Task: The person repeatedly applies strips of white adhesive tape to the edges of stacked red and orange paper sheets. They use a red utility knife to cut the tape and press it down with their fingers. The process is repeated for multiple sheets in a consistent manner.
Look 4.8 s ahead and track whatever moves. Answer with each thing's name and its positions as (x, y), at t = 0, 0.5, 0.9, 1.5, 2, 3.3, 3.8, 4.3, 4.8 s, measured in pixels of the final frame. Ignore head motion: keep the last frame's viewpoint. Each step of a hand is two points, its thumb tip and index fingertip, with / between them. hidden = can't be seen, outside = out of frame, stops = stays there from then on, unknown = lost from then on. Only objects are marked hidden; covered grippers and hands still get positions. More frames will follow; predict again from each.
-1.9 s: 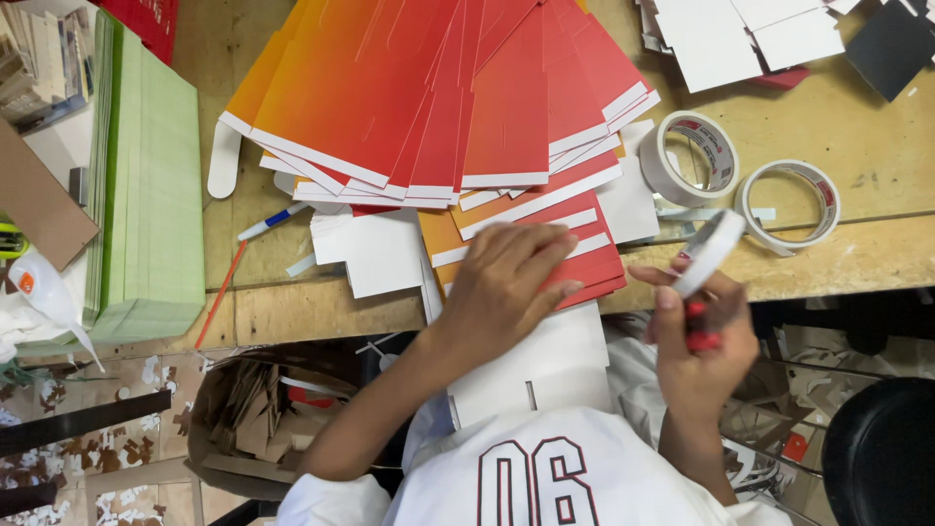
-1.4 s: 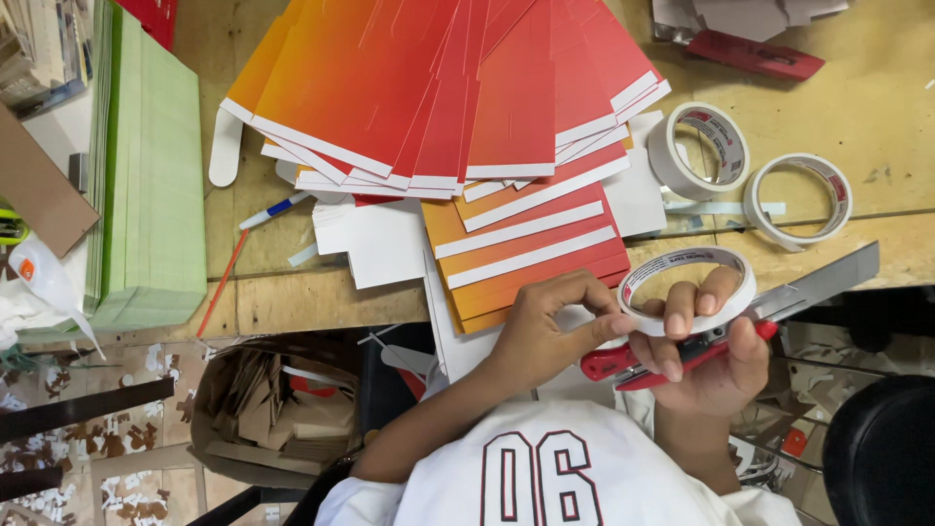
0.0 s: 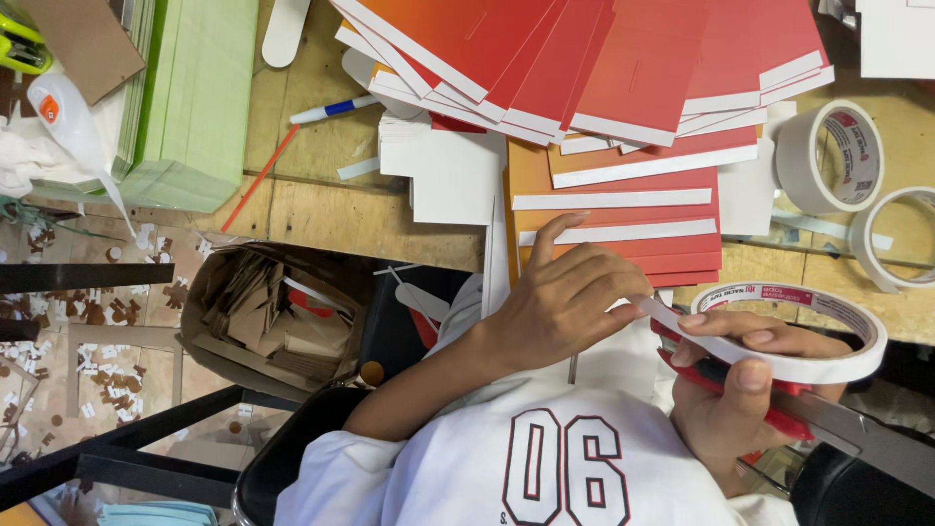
narrow white tape roll: (785, 332) (752, 290) (755, 282) (762, 294) (723, 293) (711, 289) (709, 287) (727, 295) (786, 276)
red utility knife: (789, 409) (694, 341) (697, 328) (701, 340) (662, 339) (652, 333) (653, 331) (683, 331) (750, 343)
left hand: (649, 299)/(641, 293) (565, 269)/(552, 269) (575, 275)/(582, 250) (587, 274)/(578, 259) (557, 286)/(539, 264) (548, 290)/(531, 262) (532, 279)/(523, 273) (527, 277)/(522, 278) (526, 277)/(529, 275)
right hand: (753, 355)/(771, 343) (656, 291)/(671, 279) (657, 276)/(675, 267) (662, 286)/(684, 278) (629, 289)/(646, 282) (619, 285)/(637, 275) (620, 279)/(633, 273) (649, 278)/(661, 275) (705, 276)/(715, 276)

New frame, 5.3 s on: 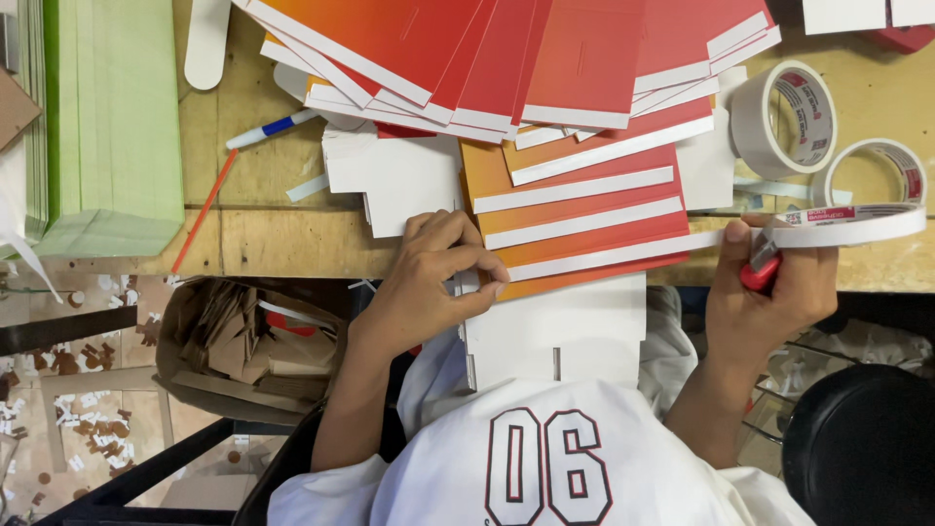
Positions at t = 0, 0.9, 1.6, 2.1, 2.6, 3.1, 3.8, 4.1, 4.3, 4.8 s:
narrow white tape roll: (844, 225) (818, 225) (813, 223) (748, 179) (688, 194) (687, 191) (853, 282) (858, 302) (798, 288) (744, 227)
red utility knife: (761, 263) (732, 251) (731, 253) (718, 263) (748, 313) (846, 307) (862, 356) (880, 368) (826, 342) (710, 291)
stack of taped red-orange sheets: (583, 222) (583, 222) (583, 222) (583, 222) (583, 222) (583, 222) (589, 224) (613, 222) (614, 219) (592, 212)
left hand: (498, 279)/(503, 277) (500, 281)/(505, 281) (627, 312)/(648, 232) (705, 206)/(744, 131) (665, 156)/(702, 134) (656, 143)/(692, 95) (669, 272)/(680, 228) (698, 253)/(699, 228) (688, 251)/(715, 224) (620, 217)/(689, 173)
right hand: (746, 217)/(746, 225) (737, 225)/(748, 209) (733, 220)/(738, 214) (705, 249)/(707, 228) (679, 300)/(719, 282) (799, 275)/(838, 263) (819, 301)/(813, 329) (884, 339)/(866, 341) (779, 308)/(789, 306) (693, 258)/(711, 264)

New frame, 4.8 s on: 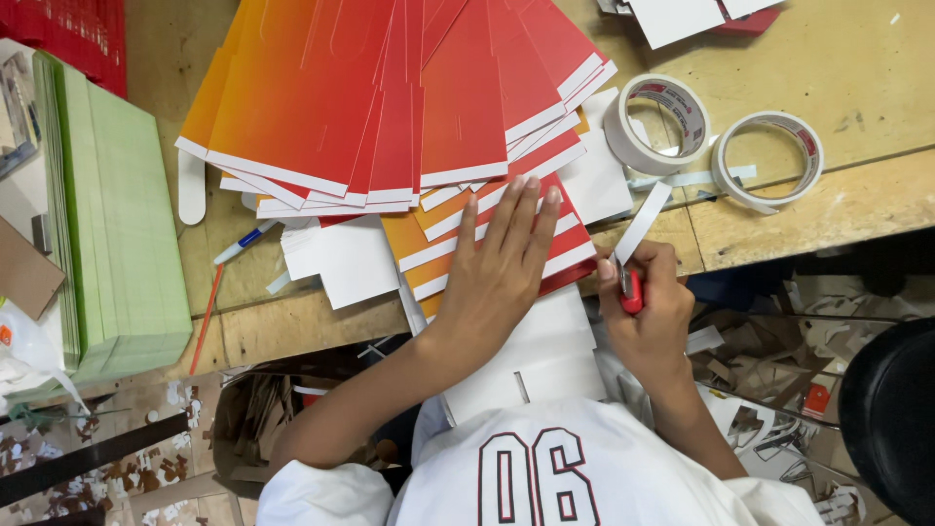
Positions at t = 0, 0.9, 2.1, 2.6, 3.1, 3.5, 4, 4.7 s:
narrow white tape roll: (641, 224) (672, 266) (611, 263) (566, 272) stops
red utility knife: (631, 288) (708, 324) (607, 337) (530, 323) (536, 312) stops
stack of taped red-orange sheets: (492, 245) (481, 226) stops
left hand: (527, 243)/(558, 194) (607, 325)/(605, 299) (514, 329)/(490, 312) (463, 310)/(437, 308) (464, 308)/(438, 307) (472, 308)/(443, 305) (467, 308)/(443, 306) (464, 317)/(442, 303)
right hand: (606, 262)/(626, 263) (711, 306)/(692, 269) (547, 287)/(589, 292) (494, 303)/(519, 285) (501, 294)/(526, 276) (505, 293)/(528, 271) stops

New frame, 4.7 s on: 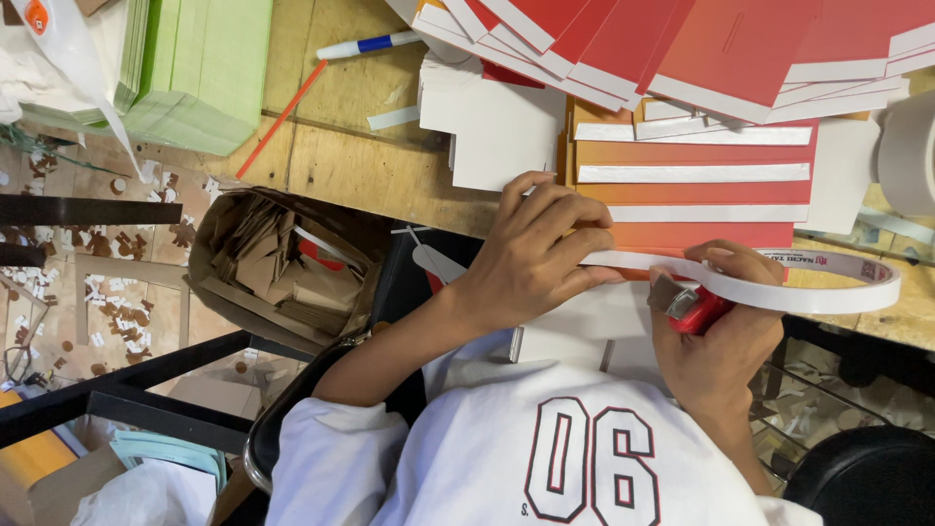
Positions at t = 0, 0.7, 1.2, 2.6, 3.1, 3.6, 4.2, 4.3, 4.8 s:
narrow white tape roll: (799, 279) (805, 299) (846, 276) (931, 278) (928, 277) (931, 281) (890, 241) (858, 241) (837, 301)
red utility knife: (694, 305) (742, 341) (834, 360) (807, 328) (798, 321) (794, 321) (809, 317) (784, 320) (836, 370)
left hand: (629, 275)/(601, 244) (587, 300)/(561, 269) (586, 295)/(566, 264) (586, 294)/(566, 262) (590, 302)/(566, 263) (677, 335)/(699, 251) (782, 238)/(842, 206) (778, 233)/(826, 227) (781, 302)/(806, 291)
right hand: (660, 269)/(717, 260) (700, 291)/(760, 282) (773, 277)/(824, 311) (840, 264)/(816, 287) (834, 262)/(813, 282) (832, 265)/(809, 282) (782, 282)/(788, 282) (751, 280)/(749, 281) (788, 326)/(788, 311)

